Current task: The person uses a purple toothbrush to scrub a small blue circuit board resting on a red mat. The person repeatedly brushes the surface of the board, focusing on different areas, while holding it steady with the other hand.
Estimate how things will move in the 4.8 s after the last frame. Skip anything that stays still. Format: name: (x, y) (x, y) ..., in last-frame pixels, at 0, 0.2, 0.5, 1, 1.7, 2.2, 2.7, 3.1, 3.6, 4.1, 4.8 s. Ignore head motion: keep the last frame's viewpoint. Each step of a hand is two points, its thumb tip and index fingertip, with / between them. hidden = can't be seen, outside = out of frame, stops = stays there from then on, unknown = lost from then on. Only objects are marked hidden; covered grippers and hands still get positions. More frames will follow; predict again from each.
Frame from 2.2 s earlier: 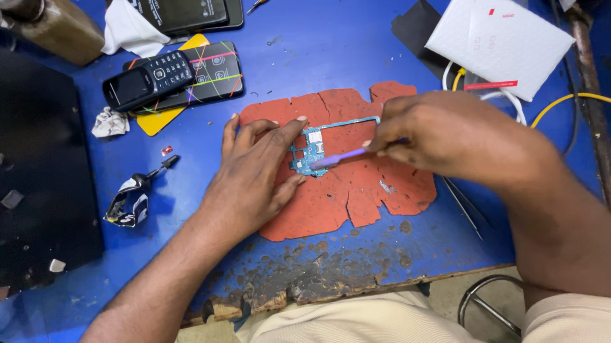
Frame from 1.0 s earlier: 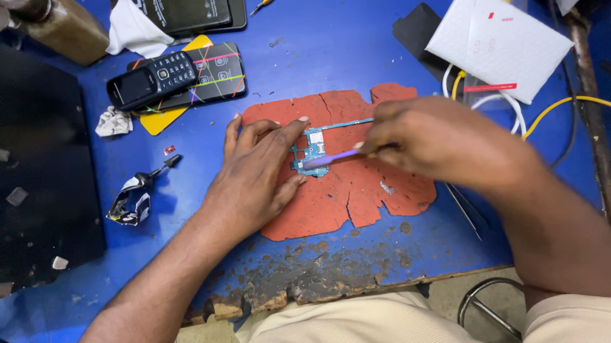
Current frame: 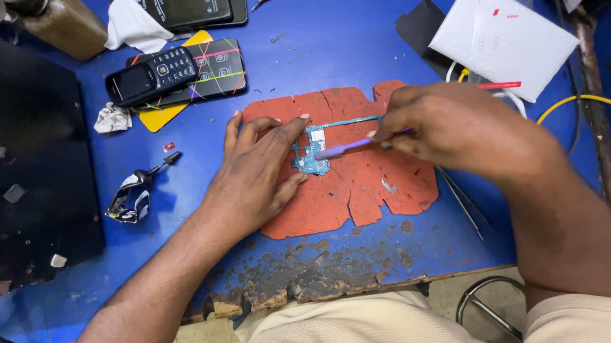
purple toothbrush: (358, 144) (338, 152) (337, 154) (344, 150) (353, 148) (347, 150) (346, 151) (345, 153) (341, 155) (353, 149) (355, 152)
right hand: (387, 153)/(371, 139) (380, 160)/(362, 149) (375, 160)/(355, 149) (389, 161)/(377, 152) (380, 161)/(363, 149) (384, 158)/(372, 149) (385, 160)/(369, 147) (384, 160)/(368, 149) (382, 163)/(362, 152) (384, 160)/(370, 150) (382, 161)/(364, 150)

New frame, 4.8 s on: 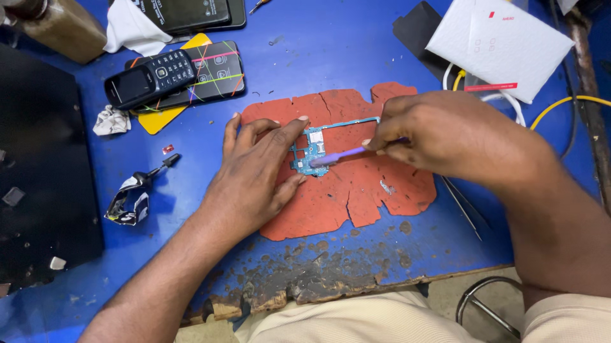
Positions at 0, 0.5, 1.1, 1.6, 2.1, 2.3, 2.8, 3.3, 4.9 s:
purple toothbrush: (353, 152) (338, 158) (348, 153) (338, 159) (351, 149) (337, 154) (346, 153) stops

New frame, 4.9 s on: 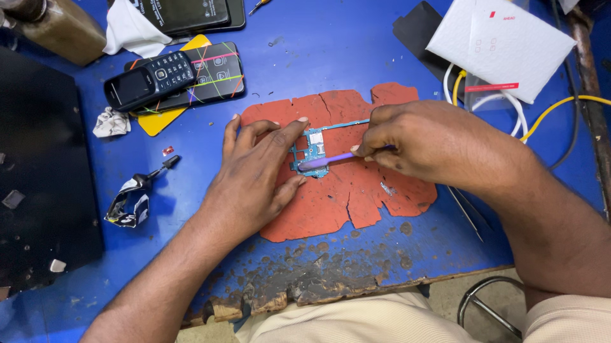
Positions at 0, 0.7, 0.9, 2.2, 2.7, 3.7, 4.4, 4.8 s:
purple toothbrush: (342, 156) (341, 157) (341, 157) (351, 154) (336, 161) (329, 150) (331, 157) (345, 160)

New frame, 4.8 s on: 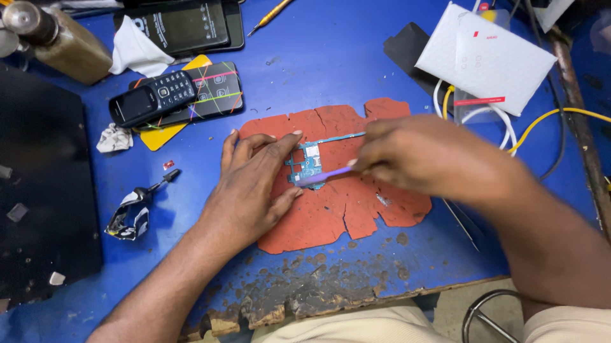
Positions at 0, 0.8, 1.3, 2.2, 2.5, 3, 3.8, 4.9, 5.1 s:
purple toothbrush: (338, 171) (353, 165) (323, 176) (336, 171) (339, 167) (328, 176) (348, 168) (332, 171) (345, 169)

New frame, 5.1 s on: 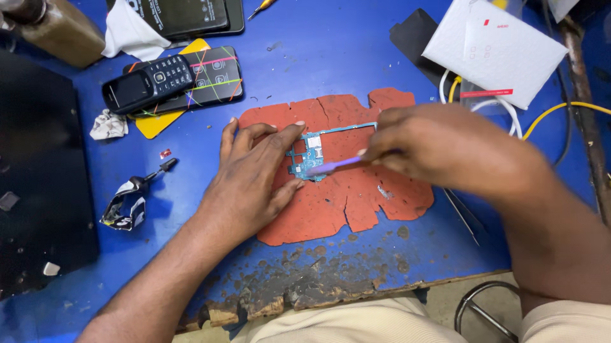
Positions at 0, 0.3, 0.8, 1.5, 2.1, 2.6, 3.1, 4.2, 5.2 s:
purple toothbrush: (349, 161) (335, 165) (344, 160) (343, 161) (353, 158) (330, 168) (353, 158) (343, 162) (355, 158)

